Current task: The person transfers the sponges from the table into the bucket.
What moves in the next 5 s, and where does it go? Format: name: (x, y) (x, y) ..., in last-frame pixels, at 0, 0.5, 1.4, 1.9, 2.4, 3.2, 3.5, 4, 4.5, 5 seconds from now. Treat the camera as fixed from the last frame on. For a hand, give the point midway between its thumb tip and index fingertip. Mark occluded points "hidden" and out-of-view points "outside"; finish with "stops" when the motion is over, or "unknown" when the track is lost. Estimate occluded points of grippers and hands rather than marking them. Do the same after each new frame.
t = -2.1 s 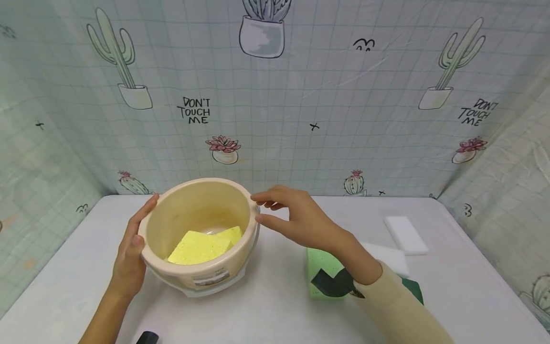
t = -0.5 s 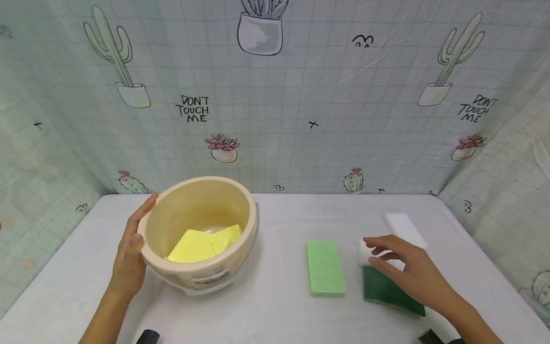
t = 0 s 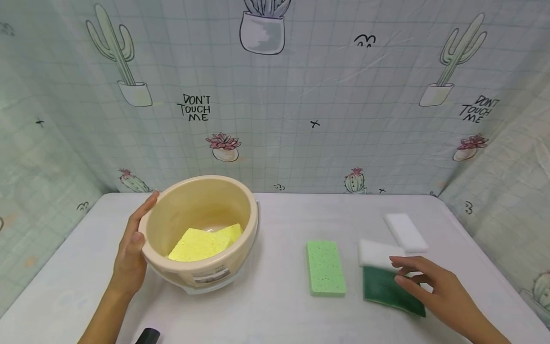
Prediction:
dark green scouring sponge: (393, 290) (393, 290) (393, 290) (395, 293) (393, 284) (383, 277) (374, 271) (360, 258) (334, 250) (317, 238)
right hand: (395, 271) (408, 281) (409, 298) (408, 298) (411, 295) (399, 281) (393, 274) (382, 265) (358, 254) (342, 240)

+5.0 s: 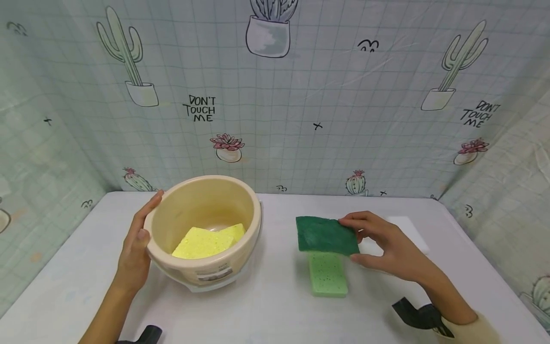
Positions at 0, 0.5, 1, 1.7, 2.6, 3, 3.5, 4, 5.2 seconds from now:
dark green scouring sponge: (327, 235) (304, 225) (279, 217) (232, 218) (198, 223) (194, 225) (194, 227) (210, 237) (210, 237)
right hand: (344, 241) (322, 230) (299, 222) (254, 221) (216, 222) (211, 223) (211, 219) (212, 219) (273, 220)

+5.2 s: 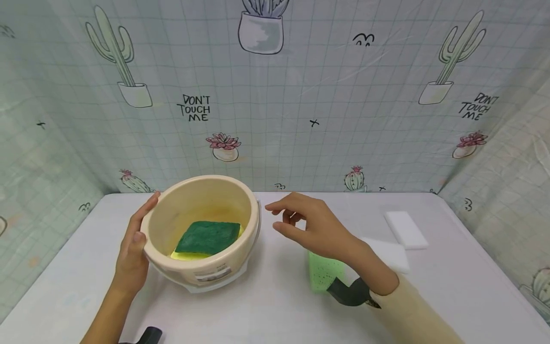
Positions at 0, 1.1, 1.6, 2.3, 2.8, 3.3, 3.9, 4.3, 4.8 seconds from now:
light green sponge: (326, 269) (326, 269) (326, 269) (325, 267) (325, 267) (319, 273) (315, 277) stops
right hand: (269, 219) (322, 248) (332, 259) (336, 265) (334, 264) (332, 269) (328, 281) stops

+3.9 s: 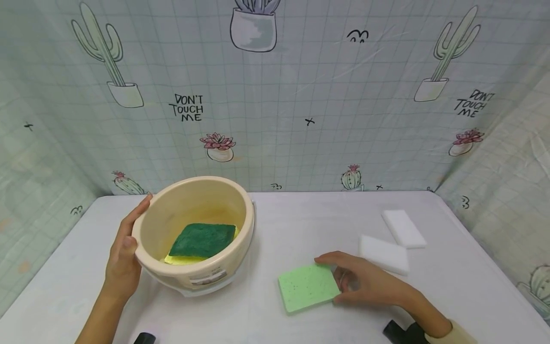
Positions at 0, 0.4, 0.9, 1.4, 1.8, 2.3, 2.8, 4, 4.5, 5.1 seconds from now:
light green sponge: (308, 288) (307, 287) (307, 288) (307, 286) (301, 272) (282, 241) (288, 232) (211, 216) (186, 222) (182, 225)
right hand: (325, 282) (325, 284) (325, 285) (326, 282) (322, 268) (307, 240) (312, 232) (237, 213) (211, 216) (203, 219)

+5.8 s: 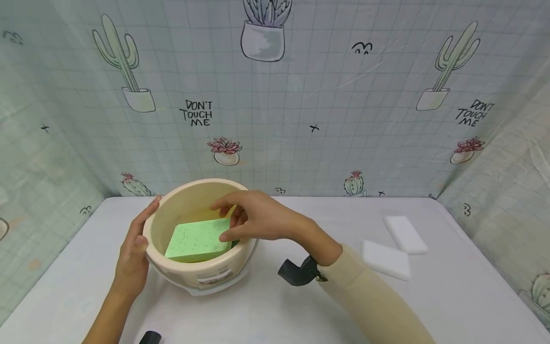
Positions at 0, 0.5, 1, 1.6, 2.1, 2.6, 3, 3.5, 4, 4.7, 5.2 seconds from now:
right hand: (213, 225) (233, 216) (270, 215) (323, 226) (354, 241) (387, 261) (399, 267) (401, 262) (398, 265) stops

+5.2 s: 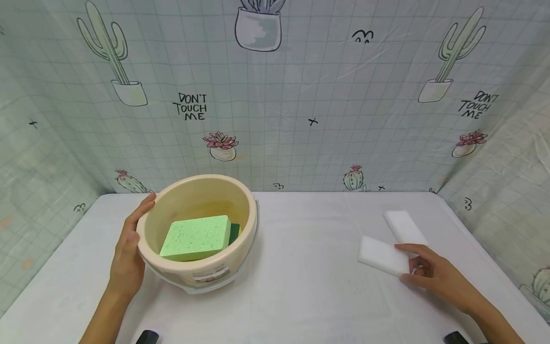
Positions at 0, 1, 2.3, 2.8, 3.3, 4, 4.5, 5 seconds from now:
white foam sponge: (384, 256) (379, 247) (350, 213) (332, 205) (313, 199) (274, 195) (235, 189) (214, 189)
right hand: (400, 263) (397, 251) (366, 220) (350, 212) (331, 205) (293, 201) (256, 195) (235, 193)

